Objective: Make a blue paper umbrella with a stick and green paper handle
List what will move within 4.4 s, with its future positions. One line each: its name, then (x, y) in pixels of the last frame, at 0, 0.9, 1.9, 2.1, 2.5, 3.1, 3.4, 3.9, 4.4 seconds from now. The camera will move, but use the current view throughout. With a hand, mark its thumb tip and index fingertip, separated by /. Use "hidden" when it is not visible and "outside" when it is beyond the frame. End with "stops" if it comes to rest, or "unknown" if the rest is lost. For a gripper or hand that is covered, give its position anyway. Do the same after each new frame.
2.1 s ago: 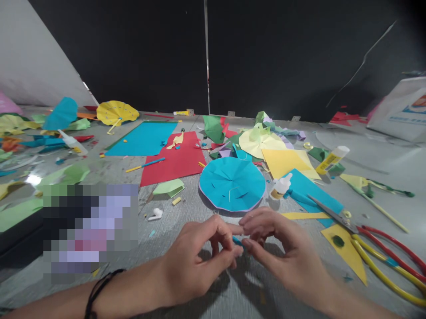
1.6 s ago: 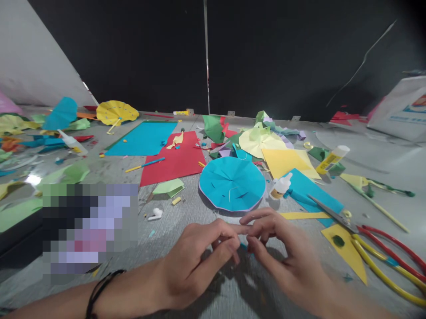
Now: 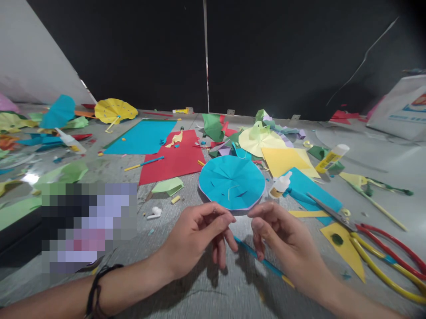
left hand: (236, 215)/(234, 226) (225, 206)/(239, 218) (240, 226)/(238, 229) (237, 221)/(238, 227) (238, 219)/(245, 216) (233, 214)/(231, 222) (233, 212)/(234, 224) (228, 226)/(227, 237) (177, 206)/(174, 214)
right hand: (254, 218)/(250, 222) (251, 227)/(249, 216) (276, 305)/(245, 197) (270, 302)/(246, 204) (242, 305)/(237, 215) (237, 289)/(234, 212) (238, 286)/(236, 214) outside/(220, 235) (243, 285)/(240, 214)

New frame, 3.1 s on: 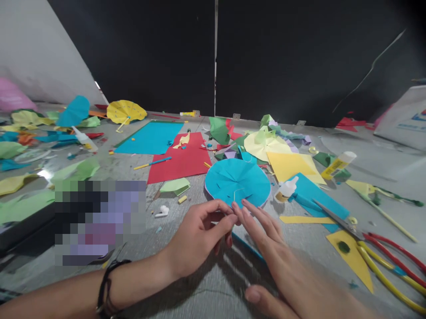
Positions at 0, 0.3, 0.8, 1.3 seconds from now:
left hand: (241, 215)/(238, 223) (241, 213)/(241, 226) (235, 227)/(234, 237) (186, 205)/(183, 212)
right hand: (244, 289)/(243, 213) (245, 286)/(244, 214) outside/(230, 234) (250, 285)/(250, 215)

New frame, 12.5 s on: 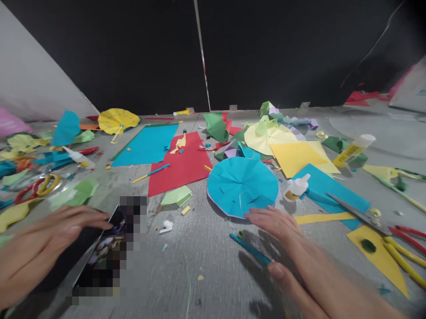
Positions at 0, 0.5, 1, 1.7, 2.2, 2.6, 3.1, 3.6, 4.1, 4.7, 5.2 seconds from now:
blue paper stick with yellow tip: (264, 259) (264, 259) (264, 259) (264, 259) (264, 259) (264, 259) (264, 259) (276, 253) (297, 229) (280, 230) (280, 235)
small light green paper roll: (240, 235) (240, 235) (240, 235) (240, 235) (240, 235) (240, 235) (240, 235) (240, 235) (246, 231) (234, 217) (237, 224)
right hand: (270, 263)/(252, 226) (271, 261)/(252, 225) (266, 259)/(248, 247) (266, 249)/(262, 254) (264, 254)/(273, 259) (275, 244)/(274, 245) (273, 228)/(261, 224) (269, 250)/(262, 251) (288, 223)/(283, 224) (283, 237)/(271, 236) (280, 241)/(266, 239)

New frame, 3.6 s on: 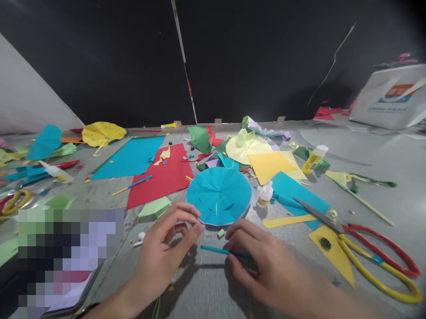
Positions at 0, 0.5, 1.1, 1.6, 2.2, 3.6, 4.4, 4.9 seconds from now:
blue pleated paper umbrella canopy: (219, 196) (219, 196) (219, 196) (219, 196) (219, 196) (205, 222) (206, 228) (203, 225)
blue paper stick with yellow tip: (240, 254) (251, 227) (239, 231) (241, 236) (238, 241) (243, 219) (241, 224) (230, 228)
small light green paper roll: (221, 234) (220, 238) (203, 223) (206, 230) (215, 238) (222, 218) (224, 224) (213, 232)
left hand: (200, 223)/(198, 232) (221, 243)/(227, 239) (198, 229)/(201, 221) (202, 235)/(207, 229) (208, 244)/(209, 231) (199, 216)/(198, 204) (171, 187)/(172, 188) (211, 235)/(217, 229)
right hand: (236, 253)/(229, 255) (247, 225)/(243, 226) (245, 239)/(232, 238) (244, 243)/(229, 242) (240, 245)/(228, 245) (246, 227)/(237, 224) (252, 232)/(236, 229) (241, 231)/(229, 231)

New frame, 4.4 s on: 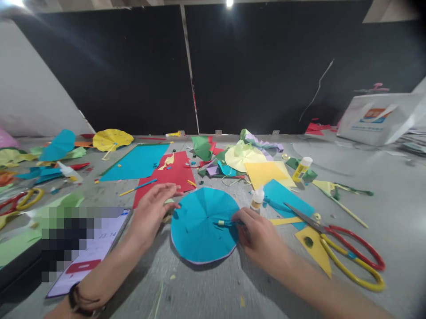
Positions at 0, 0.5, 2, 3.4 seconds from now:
blue paper stick with yellow tip: (236, 224) (227, 226) (230, 229) hidden
small light green paper roll: (221, 222) (212, 227) (208, 229) hidden
left hand: (178, 187)/(178, 188) (210, 228)/(215, 224) (202, 228)/(211, 227) (208, 229)/(203, 241)
right hand: (245, 230)/(232, 226) (236, 228)/(226, 226) (228, 250)/(212, 232) (221, 287)/(216, 270)

